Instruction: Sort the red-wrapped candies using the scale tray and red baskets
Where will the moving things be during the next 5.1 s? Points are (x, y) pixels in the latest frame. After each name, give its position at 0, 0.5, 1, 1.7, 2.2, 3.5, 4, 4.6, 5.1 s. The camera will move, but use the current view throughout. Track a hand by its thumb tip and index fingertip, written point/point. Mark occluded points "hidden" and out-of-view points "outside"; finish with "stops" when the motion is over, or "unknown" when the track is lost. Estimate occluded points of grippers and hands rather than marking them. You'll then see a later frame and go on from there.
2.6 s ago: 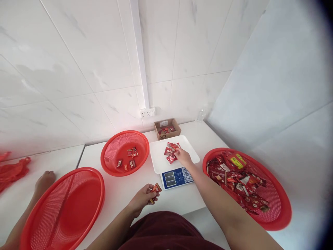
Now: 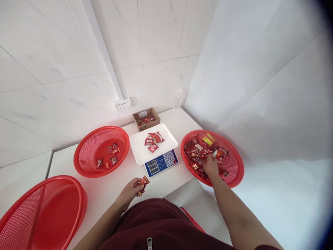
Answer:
red plastic basket: (101, 151) (101, 151) (101, 151) (101, 151) (101, 151) (99, 186) (81, 216) (24, 243) (24, 243)
red plastic basket: (41, 215) (41, 215) (41, 215) (41, 215) (41, 215) (41, 215) (41, 215) (53, 160) (79, 156)
small red-orange candy: (144, 181) (144, 182) (143, 182) (148, 185) (159, 179) (192, 166) stops
left hand: (147, 184)/(145, 184) (146, 184)/(144, 183) (146, 185)/(144, 183) (149, 191)/(146, 187) (145, 179)/(144, 173) (71, 180)/(68, 173) (70, 184)/(77, 170) (68, 185)/(79, 172) (105, 167)/(108, 157)
right hand: (204, 161)/(206, 156) (203, 157)/(205, 157) (192, 148)/(193, 146) (153, 179)/(151, 170) (162, 177)/(159, 174) (190, 166)/(190, 163) stops

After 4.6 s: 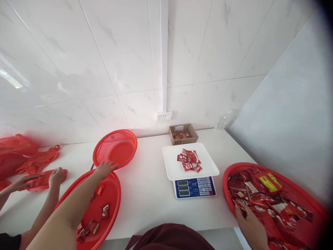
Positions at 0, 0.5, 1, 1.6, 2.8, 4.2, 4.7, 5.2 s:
red plastic basket: (115, 149) (127, 151) (140, 154) stops
small red-orange candy: (240, 208) (239, 207) (239, 206) (239, 208) (239, 208) (176, 163) (174, 160) (179, 162)
bunch of red-wrapped candies: (186, 160) (186, 160) (186, 160) (183, 162) (141, 155) stops
left hand: (111, 172)/(119, 164) (139, 167)/(143, 159) (184, 168)/(184, 157) (178, 163)/(182, 162) (178, 155)/(183, 148) unknown
right hand: (236, 207)/(235, 202) (236, 206)/(236, 202) (237, 206)/(237, 201) (237, 206)/(236, 202) (237, 206)/(235, 203) (175, 158)/(174, 150) (172, 161)/(171, 158) (183, 158)/(184, 155)

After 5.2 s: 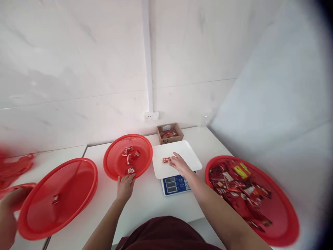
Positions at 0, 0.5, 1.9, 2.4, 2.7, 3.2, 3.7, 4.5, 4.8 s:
red and yellow snack packet: hidden hidden hidden (238, 175) (243, 184) (205, 193) (177, 193) (179, 190) (177, 189)
left hand: (133, 179)/(135, 175) (135, 175)/(135, 172) (139, 176)/(138, 170) (168, 181)/(167, 176) (201, 190)/(199, 183) (215, 198)/(209, 192) (180, 192)/(179, 191) (184, 190)/(181, 189) (182, 188)/(180, 188)
right hand: (170, 157)/(170, 153) (221, 185)/(221, 175) (228, 182)/(233, 174) (237, 177)/(240, 171) (247, 190)/(237, 179) (219, 197)/(210, 189) (226, 195)/(228, 190) (220, 198)/(216, 187) (224, 200)/(218, 189)

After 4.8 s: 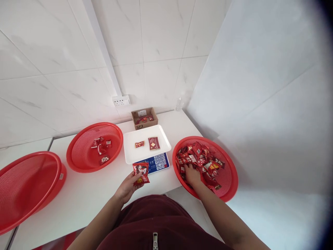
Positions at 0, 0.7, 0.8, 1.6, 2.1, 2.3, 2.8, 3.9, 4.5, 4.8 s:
red and yellow snack packet: (140, 172) (137, 173) (135, 174) (127, 181) (144, 183) (151, 159) (152, 137) stops
dark red candy packet: hidden (180, 152) (157, 152) (142, 145) (126, 155) stops
left hand: (142, 171)/(143, 171) (137, 172)/(138, 171) (134, 174)/(136, 172) (124, 182)/(126, 179) (140, 185)/(140, 181) (133, 180)/(132, 177) (130, 184)/(130, 184) (129, 191)/(129, 190) (124, 193)/(125, 192) (127, 191)/(128, 190)
right hand: (188, 175)/(185, 167) (178, 150)/(179, 148) (160, 146)/(161, 145) (147, 146)/(148, 140) (142, 179)/(146, 181) (151, 158)/(152, 159) (160, 166)/(159, 167) (149, 155)/(147, 151) (147, 149)/(146, 149) (147, 151)/(145, 149)

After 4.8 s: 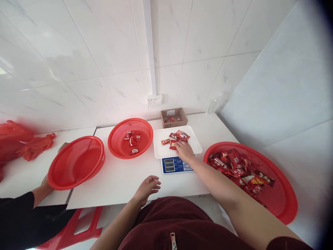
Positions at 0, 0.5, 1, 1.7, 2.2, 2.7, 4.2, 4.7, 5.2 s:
red plastic basket: (76, 162) (76, 162) (76, 162) (76, 162) (76, 162) (76, 162) (132, 141) stops
square dark red packet: (173, 146) (174, 143) (242, 165) hidden hidden hidden hidden hidden hidden
left hand: (160, 180)/(159, 180) (159, 179)/(158, 179) (165, 176)/(163, 177) (161, 178)/(159, 178) (156, 178)/(155, 178) (124, 158)/(115, 155) (107, 155)/(116, 149) (143, 162)/(145, 154) (137, 160)/(142, 155)
right hand: (176, 148)/(174, 146) (179, 147)/(177, 148) (235, 164)/(236, 164) (182, 150)/(182, 144) (176, 141)/(177, 134) (186, 147)/(186, 140) (188, 152)/(187, 147) (184, 143)/(183, 144) (174, 131)/(171, 132)

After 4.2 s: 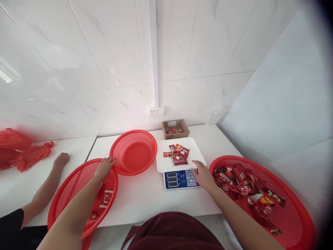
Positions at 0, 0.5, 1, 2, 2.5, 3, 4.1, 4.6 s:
red and yellow snack packet: (182, 150) (182, 150) (179, 146) (140, 151) stops
dark red candy packet: (180, 160) (180, 160) (180, 160) (180, 160) (180, 160) (180, 161) (127, 156) (127, 156)
left hand: (107, 168)/(117, 161) (145, 177)/(147, 167) (138, 174)/(144, 168) (139, 174)/(143, 168) (140, 173)/(143, 167) (140, 172)/(143, 166) (150, 166)/(147, 157) (170, 179)/(168, 171)
right hand: (192, 167)/(191, 161) (187, 156)/(186, 157) (177, 144)/(174, 144) (163, 148)/(163, 140) (170, 153)/(169, 152) (182, 163)/(176, 156) (224, 182)/(223, 173) (225, 181)/(222, 182)

